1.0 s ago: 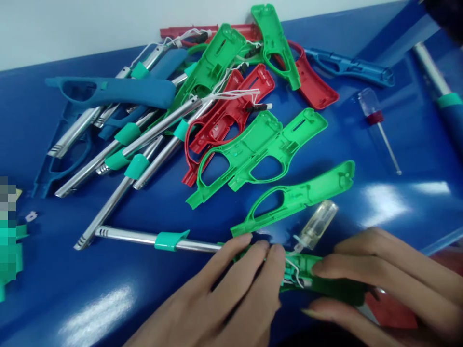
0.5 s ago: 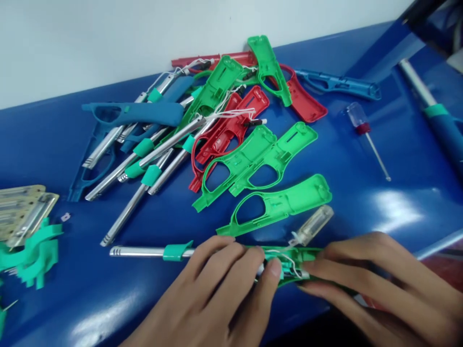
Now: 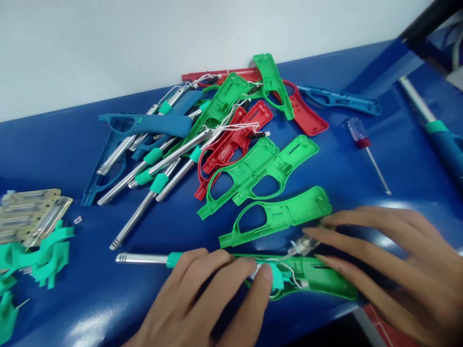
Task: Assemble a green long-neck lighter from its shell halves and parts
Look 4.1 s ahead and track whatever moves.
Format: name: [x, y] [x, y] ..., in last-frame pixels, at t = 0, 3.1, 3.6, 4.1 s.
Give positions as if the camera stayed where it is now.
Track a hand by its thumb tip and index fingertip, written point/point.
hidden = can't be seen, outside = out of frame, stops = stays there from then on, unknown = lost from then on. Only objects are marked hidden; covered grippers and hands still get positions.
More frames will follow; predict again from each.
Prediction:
clear lighter fuel tank: [309, 240] hidden hidden [308, 268]

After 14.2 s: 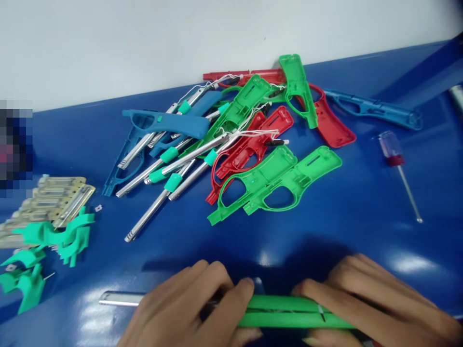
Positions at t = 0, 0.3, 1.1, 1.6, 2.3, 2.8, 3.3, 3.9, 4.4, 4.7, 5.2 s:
green lighter body with metal neck: hidden hidden hidden hidden [274, 288] [278, 286] [271, 296] [273, 313] [274, 326] [277, 338] [268, 342]
green lighter shell half: hidden hidden hidden hidden [283, 276] [287, 278] [280, 288] [279, 304] [280, 319] [281, 329] [277, 332]

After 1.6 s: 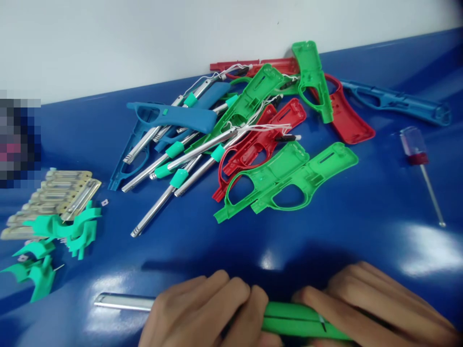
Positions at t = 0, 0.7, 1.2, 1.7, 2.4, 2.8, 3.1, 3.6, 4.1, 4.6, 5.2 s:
green lighter body with metal neck: hidden [282, 289] [286, 288] [279, 298] [280, 314] [281, 328] [285, 340] [275, 344] outside outside outside
green lighter shell half: hidden [292, 277] [297, 281] [289, 290] [288, 306] [289, 321] [290, 331] [285, 334] [293, 343] [294, 341] [299, 344]

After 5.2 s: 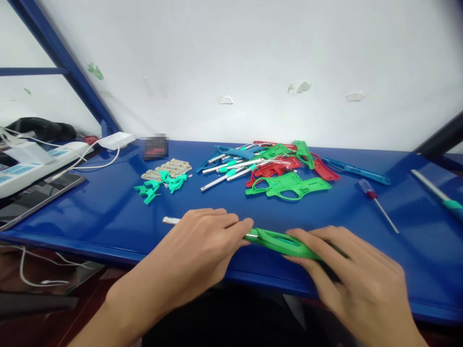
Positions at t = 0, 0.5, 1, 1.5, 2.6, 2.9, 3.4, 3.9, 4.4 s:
green lighter body with metal neck: [281, 247] [282, 246] [282, 237] [288, 239] [289, 244] [292, 245] [291, 248] [292, 246] [300, 249]
green lighter shell half: [286, 240] [287, 239] [292, 230] [298, 233] [298, 237] [300, 238] [300, 239] [300, 237] [309, 242]
left hand: [242, 239]/[254, 228] [238, 233]/[251, 232] [237, 223]/[245, 225] [237, 219]/[250, 217] [250, 235]/[262, 223] [248, 233]/[263, 225] [251, 235]/[251, 248] [252, 235]/[264, 222] [265, 231]/[265, 219]
right hand: [296, 248]/[290, 236] [294, 247]/[288, 236] [311, 251]/[307, 230] [322, 252]/[317, 236] [316, 253]/[309, 237] [321, 253]/[311, 239] [321, 259]/[314, 247] [324, 255]/[316, 245] [329, 264]/[323, 252]

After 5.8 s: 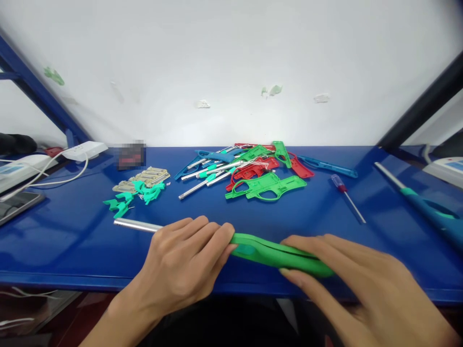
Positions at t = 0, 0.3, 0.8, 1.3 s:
green lighter body with metal neck: [269, 255] [262, 261] [258, 255] [261, 254]
green lighter shell half: [276, 247] [266, 251] [262, 247] [266, 244]
left hand: [234, 239]/[234, 234] [240, 252]/[239, 241] [240, 250]/[239, 236] [238, 248]/[245, 238]
right hand: [288, 272]/[281, 244] [276, 279]/[261, 252] [271, 255]/[263, 245] [271, 255]/[259, 235]

